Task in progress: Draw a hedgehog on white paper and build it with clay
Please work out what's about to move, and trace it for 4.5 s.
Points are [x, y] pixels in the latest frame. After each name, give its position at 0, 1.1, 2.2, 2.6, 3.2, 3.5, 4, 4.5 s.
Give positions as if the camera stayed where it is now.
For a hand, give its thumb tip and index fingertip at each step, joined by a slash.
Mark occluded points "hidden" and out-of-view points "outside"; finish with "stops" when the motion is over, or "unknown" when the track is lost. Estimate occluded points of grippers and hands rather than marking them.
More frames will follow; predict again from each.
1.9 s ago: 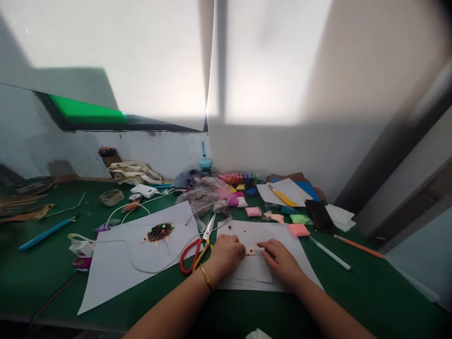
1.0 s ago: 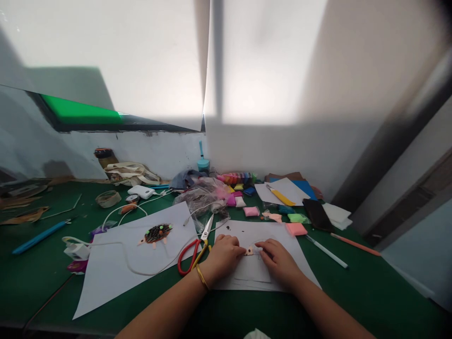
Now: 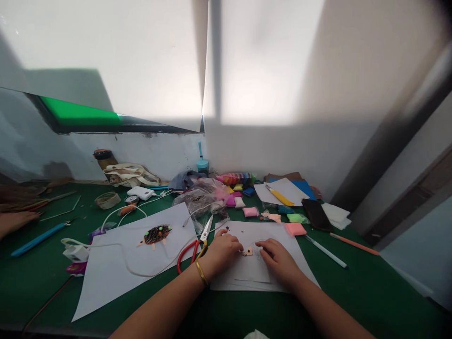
small peach clay lump: hidden hidden [264, 213] [252, 236] [253, 243] [253, 243] [266, 228] hidden
left hand: [239, 250]/[244, 254] [236, 255]/[245, 254] [237, 253]/[236, 231] [248, 246]/[247, 237] [254, 245]/[252, 247] [253, 247]/[253, 249] [246, 247]/[246, 245] [226, 220]/[223, 215]
right hand: [262, 250]/[255, 245] [261, 251]/[255, 246] [262, 217]/[260, 219] [253, 233]/[250, 236] [253, 243]/[251, 247] [253, 245]/[250, 249] [265, 231]/[262, 231] [266, 230]/[263, 230]

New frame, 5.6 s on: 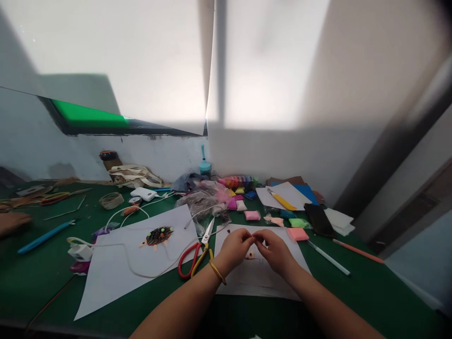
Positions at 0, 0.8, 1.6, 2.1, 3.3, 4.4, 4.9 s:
small reddish-brown clay ball: [254, 236] [254, 241] [263, 232] stops
left hand: [255, 239]/[254, 243] [252, 244]/[253, 248] [242, 229]/[242, 231] [242, 232]/[241, 228] [233, 242]/[232, 242] [240, 230]/[241, 236] [240, 238]/[242, 234]
right hand: [257, 241]/[252, 238] [258, 244]/[255, 246] [264, 232]/[261, 232] [272, 238]/[265, 232] [277, 244]/[272, 245] [275, 228]/[270, 222] [277, 240]/[269, 232]

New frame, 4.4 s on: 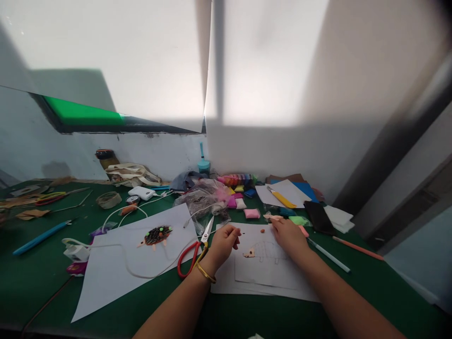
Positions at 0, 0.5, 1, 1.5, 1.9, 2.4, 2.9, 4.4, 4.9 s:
left hand: [240, 229]/[241, 235] [239, 236]/[242, 233] [238, 251]/[249, 247] [240, 259]/[250, 256] [241, 257]/[250, 253] [239, 257]/[248, 254] [239, 246]/[243, 245] [243, 253]/[243, 253] [242, 253]/[247, 247]
right hand: [275, 226]/[270, 220] [277, 238]/[269, 230] [287, 238]/[281, 233] [283, 240]/[277, 236] [281, 241]/[275, 238] stops

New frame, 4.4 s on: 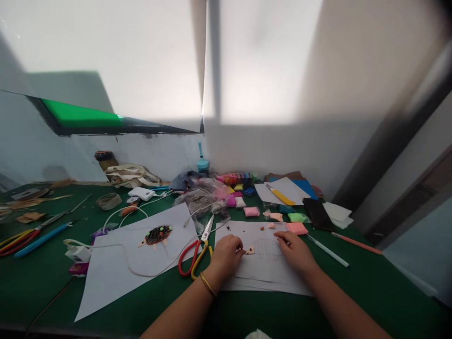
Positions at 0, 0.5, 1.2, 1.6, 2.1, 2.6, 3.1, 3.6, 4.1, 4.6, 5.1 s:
left hand: [243, 251]/[243, 250] [241, 250]/[247, 245] [241, 251]/[248, 244] [239, 254]/[247, 242] [237, 254]/[245, 241] [237, 261]/[250, 247] [235, 259]/[247, 243] stops

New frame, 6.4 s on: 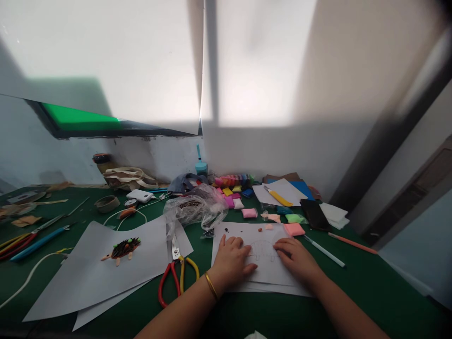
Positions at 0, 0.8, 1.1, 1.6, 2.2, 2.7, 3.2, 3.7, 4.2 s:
small peach clay lump: [269, 228] [269, 228] [269, 228] [270, 224] [254, 249] [256, 257] [273, 228] stops
left hand: [257, 267]/[253, 250] [253, 273]/[250, 246] [250, 273]/[243, 246] [247, 268]/[242, 244] [257, 255]/[259, 253] [258, 260]/[260, 261] [244, 237]/[245, 234] [246, 244]/[245, 249] [259, 284]/[259, 283]
right hand: [280, 251]/[273, 248] [280, 249]/[274, 247] [281, 244]/[275, 242] [272, 226]/[270, 225] [256, 248]/[252, 251] [257, 260]/[258, 261] [272, 228]/[271, 229] [274, 235]/[268, 230] [275, 270]/[268, 257]

